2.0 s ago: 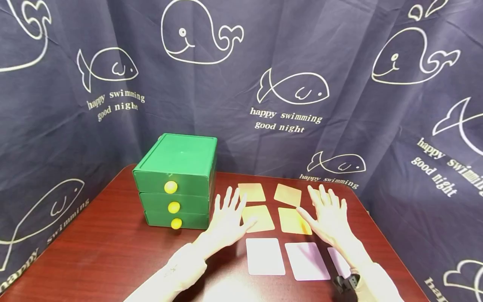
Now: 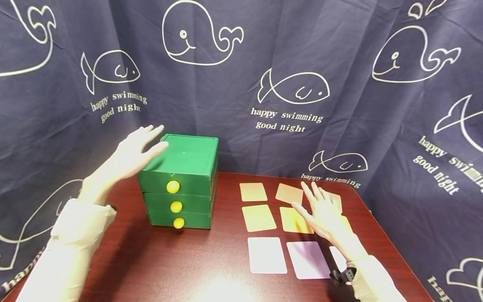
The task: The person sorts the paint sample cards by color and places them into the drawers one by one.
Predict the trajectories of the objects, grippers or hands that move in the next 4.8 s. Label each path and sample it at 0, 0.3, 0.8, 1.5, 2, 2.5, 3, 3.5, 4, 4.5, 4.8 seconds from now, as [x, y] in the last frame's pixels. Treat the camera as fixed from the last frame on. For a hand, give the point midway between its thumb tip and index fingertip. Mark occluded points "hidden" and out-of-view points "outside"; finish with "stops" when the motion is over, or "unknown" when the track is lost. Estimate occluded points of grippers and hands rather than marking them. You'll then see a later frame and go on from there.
left hand: [168, 136] [150, 144] [154, 152] [153, 156] stops

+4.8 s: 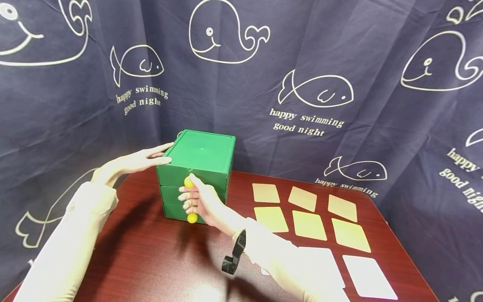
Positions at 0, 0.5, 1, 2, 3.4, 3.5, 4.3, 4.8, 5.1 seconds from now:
green drawer with yellow knob: [191, 177] [190, 178] [189, 183] [186, 189] [181, 201] stops
right hand: [186, 184] [186, 188] [183, 196] [177, 209] [167, 232] [166, 234] [164, 245] [213, 273] [253, 247]

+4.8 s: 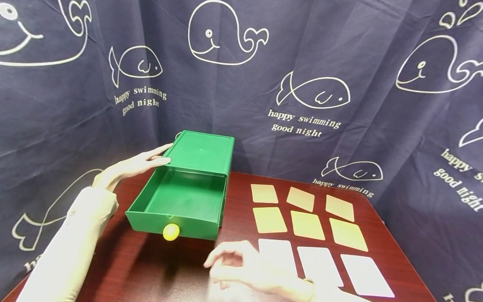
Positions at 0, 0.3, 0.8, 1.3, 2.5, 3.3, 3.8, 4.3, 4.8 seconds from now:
right hand: [214, 272] [254, 246] [277, 259] [278, 264] [274, 256] [268, 254] [268, 257] [268, 261] [268, 253]

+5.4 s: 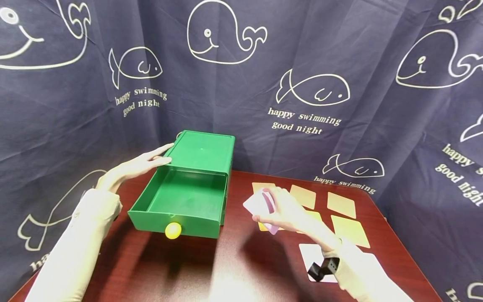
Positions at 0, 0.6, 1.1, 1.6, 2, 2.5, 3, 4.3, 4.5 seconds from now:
pale lavender paint card: [265, 210] [244, 184] [214, 182] [191, 192] [188, 194] [195, 207] stops
right hand: [263, 205] [242, 179] [210, 183] [188, 191] [184, 193] [203, 193] [272, 211] [321, 267] [320, 267]

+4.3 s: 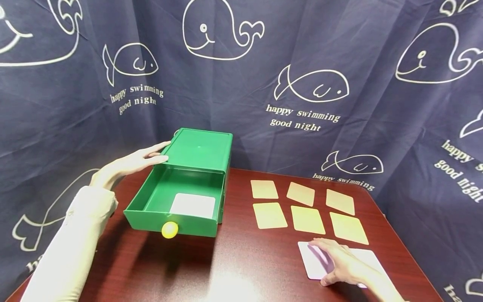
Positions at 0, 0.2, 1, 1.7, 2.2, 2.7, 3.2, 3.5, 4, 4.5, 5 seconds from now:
pale lavender paint card: [320, 261] [320, 261] [320, 260] [310, 249] [289, 221] [266, 199] [244, 182] [230, 179] [196, 182] [187, 189] [193, 204]
right hand: [319, 265] [319, 265] [315, 263] [306, 250] [287, 223] [266, 203] [246, 186] [230, 183] [198, 186] [188, 191] [223, 182]

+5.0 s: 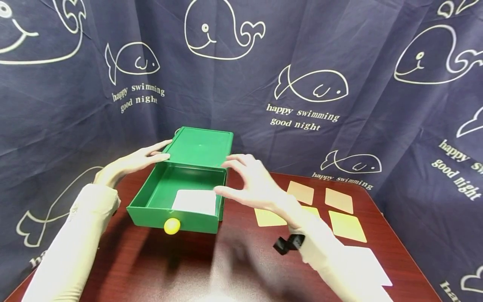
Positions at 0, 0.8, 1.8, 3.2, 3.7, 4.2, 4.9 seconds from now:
pale lavender paint card: [368, 265] [368, 265] [364, 266] [366, 265] [366, 265] [365, 262] [348, 235]
right hand: [224, 180] [356, 217] [359, 253] [360, 251] [368, 260] [367, 257] [352, 230]

